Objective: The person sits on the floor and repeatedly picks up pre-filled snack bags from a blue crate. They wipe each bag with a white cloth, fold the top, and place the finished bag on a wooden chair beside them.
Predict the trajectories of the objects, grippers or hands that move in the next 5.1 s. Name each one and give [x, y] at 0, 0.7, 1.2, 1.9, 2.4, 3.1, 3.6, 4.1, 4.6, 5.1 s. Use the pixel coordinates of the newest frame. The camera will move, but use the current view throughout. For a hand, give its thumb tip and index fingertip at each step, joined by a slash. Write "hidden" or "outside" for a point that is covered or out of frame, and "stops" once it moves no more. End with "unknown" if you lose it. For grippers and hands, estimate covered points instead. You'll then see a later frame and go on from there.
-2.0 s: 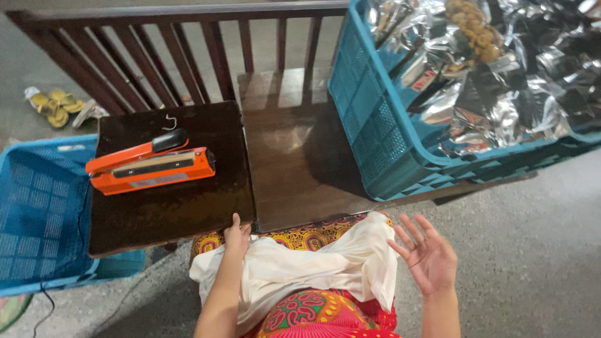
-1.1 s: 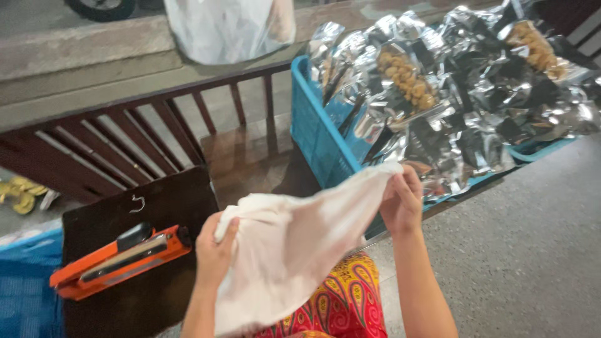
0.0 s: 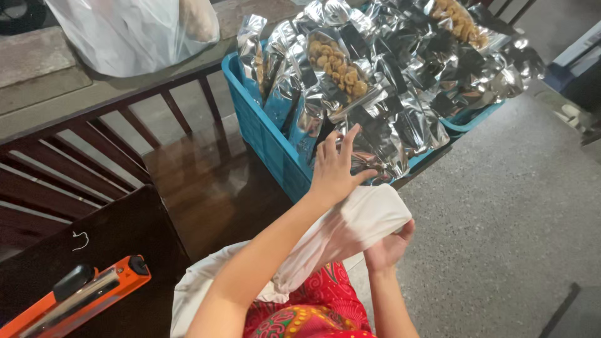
white cloth: [329, 230] [308, 226] [274, 263] [268, 284] [276, 262] [262, 279] [268, 279] [263, 277] [270, 256] [251, 309]
clear-front foil snack bag: [376, 158] [243, 230] [233, 279] [241, 274] [236, 277] [221, 302] [225, 303] [220, 297] [213, 287] [215, 305]
left hand: [371, 175]/[355, 130] [212, 204]/[236, 182] [216, 253]/[234, 235] [234, 238]/[234, 239] [225, 229]/[222, 230] [212, 247]/[224, 234] [216, 241]/[226, 235] [201, 239]/[212, 233] [194, 252]/[196, 250] [206, 246]/[210, 245]
right hand: [413, 223]/[393, 196] [371, 189]/[349, 165] [267, 205]/[281, 185] [269, 234]/[266, 223] [277, 229]/[274, 211] [247, 243]/[234, 240] [253, 241]/[241, 239] [255, 243]/[243, 239] [279, 195]/[265, 195] [220, 252]/[220, 242]

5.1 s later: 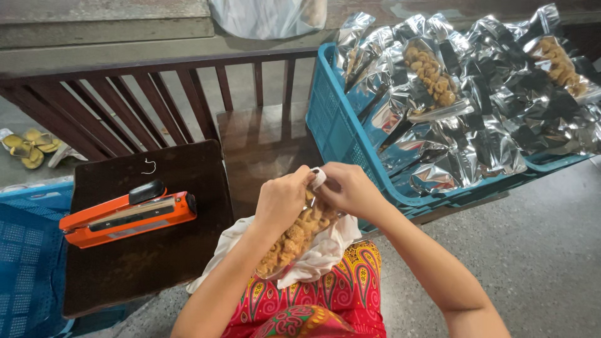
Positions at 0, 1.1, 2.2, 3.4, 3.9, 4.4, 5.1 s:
white cloth: [319, 249] [272, 249] [298, 232] [293, 234] [291, 240] stops
clear-front foil snack bag: [296, 230] [300, 190] [290, 189] [284, 163] [289, 153] [293, 160] [292, 163]
left hand: [305, 179]/[307, 179] [320, 206]/[292, 190] [268, 219]/[294, 191] [275, 180]/[281, 161] [258, 150]/[282, 134] [255, 154]/[265, 143] [276, 177]/[288, 159]
right hand: [317, 186]/[318, 179] [339, 185]/[337, 175] [301, 208]/[307, 164] [299, 205]/[322, 166] [295, 212]/[311, 170] [308, 218]/[331, 194] [293, 204]/[286, 175]

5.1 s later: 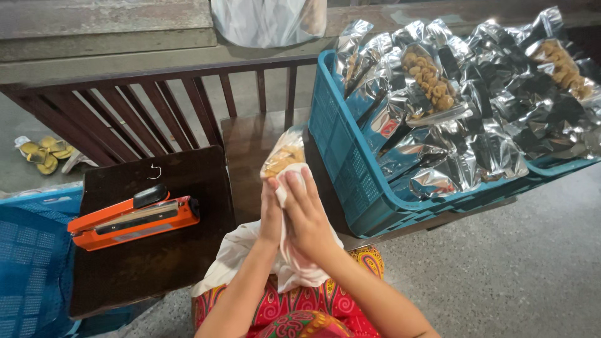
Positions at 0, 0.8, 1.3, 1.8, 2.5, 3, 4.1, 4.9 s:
white cloth: [286, 244] [291, 251] [278, 255] [278, 255] [278, 255] [278, 255] [278, 255] [294, 251]
clear-front foil snack bag: [285, 169] [218, 151] [130, 130] [92, 165] stops
short white string: [155, 172] [155, 172] [155, 172] [155, 172] [177, 167] [193, 185] [150, 8] hidden
left hand: [271, 182]/[284, 165] [186, 146]/[214, 132] [134, 139]/[113, 117] [103, 168]/[77, 159] [103, 168]/[45, 169] [120, 200]/[85, 199] [161, 227]/[157, 217] [269, 204]/[264, 187]
right hand: [287, 208]/[279, 180] [273, 213]/[264, 193] [143, 152]/[143, 119] [191, 181]/[164, 176] [189, 182]/[182, 178] [210, 197]/[208, 196] [176, 22]/[178, 18] [300, 208]/[299, 202]

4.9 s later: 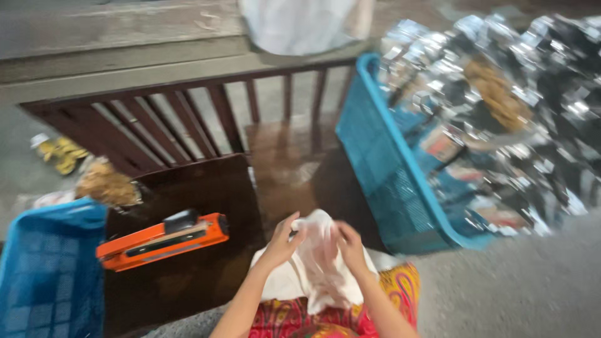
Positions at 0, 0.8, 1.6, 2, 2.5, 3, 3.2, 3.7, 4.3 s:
white cloth: [321, 263] [407, 290] [376, 257] [356, 271] [365, 269] [364, 269] [362, 266] [370, 255] [370, 249]
clear-front foil snack bag: [496, 94] [496, 94] [394, 169] [348, 262] [345, 265] [353, 250] [352, 247] [348, 255] [351, 270]
left hand: [306, 231]/[300, 212] [518, 156]/[531, 139] [451, 190]/[436, 197] [403, 261]/[397, 252] [352, 223]/[350, 228] [386, 233]/[376, 227] [385, 218]/[375, 217] [372, 220]/[368, 213] [364, 226]/[376, 226]
right hand: [335, 230]/[333, 222] [509, 290]/[495, 269] [444, 265]/[441, 245] [391, 256]/[383, 246] [394, 249]/[392, 237] [406, 236]/[405, 231] [406, 234]/[402, 231] [431, 242]/[422, 241] [388, 252]/[386, 230]

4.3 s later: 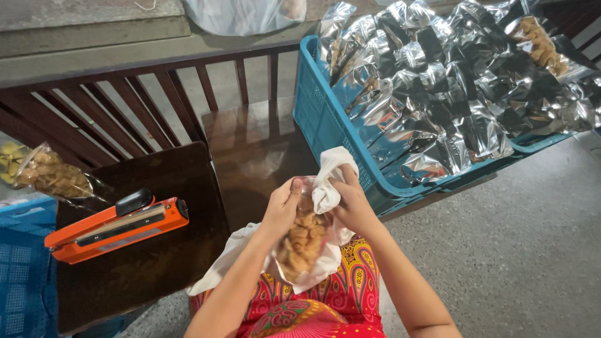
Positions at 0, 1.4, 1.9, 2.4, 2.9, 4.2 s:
white cloth: [327, 221] [325, 225] [324, 210] [325, 210] [333, 223] [309, 241]
clear-front foil snack bag: [302, 233] [281, 227] [283, 240] [282, 241] [285, 230] [287, 225]
left hand: [299, 179]/[314, 182] [290, 168]/[301, 184] [289, 178]/[309, 197] [292, 181]/[307, 192] [292, 175]/[311, 190] [289, 188]/[293, 184]
right hand: [325, 203]/[320, 183] [331, 216]/[324, 203] [329, 203]/[315, 196] [333, 214]/[326, 210] [348, 216]/[343, 214] [305, 200]/[300, 186]

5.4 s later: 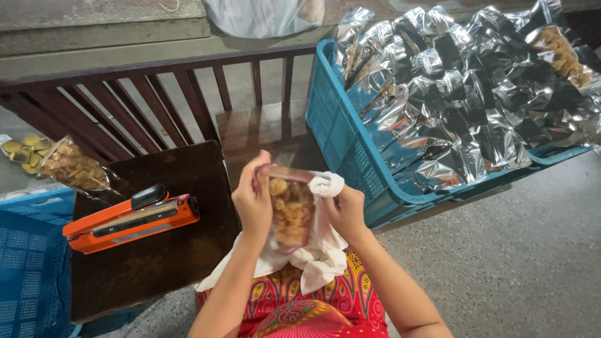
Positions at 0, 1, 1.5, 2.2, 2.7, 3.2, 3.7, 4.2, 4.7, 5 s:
white cloth: [319, 244] [304, 219] [297, 213] [301, 214] [299, 223] [297, 229] [298, 232] [302, 232] [279, 219] [287, 212]
clear-front foil snack bag: [291, 208] [274, 182] [272, 171] [271, 163] [263, 162] [255, 163] [251, 165] [268, 176] [272, 173] [274, 173]
left hand: [265, 168]/[263, 157] [269, 202]/[281, 190] [267, 182]/[283, 192] [264, 183]/[288, 174] [249, 174]/[267, 164] [232, 169]/[253, 161] [217, 168]/[248, 165] [235, 157]/[249, 152] [231, 174]/[279, 158] [243, 190]/[282, 175]
right hand: [324, 191]/[320, 182] [287, 206]/[291, 193] [282, 207]/[285, 190] [285, 210]/[288, 197] [289, 205]/[296, 182] [290, 203]/[294, 182] [295, 217]/[294, 196] [298, 232]/[302, 212] [268, 230]/[268, 206] [277, 190]/[279, 161]

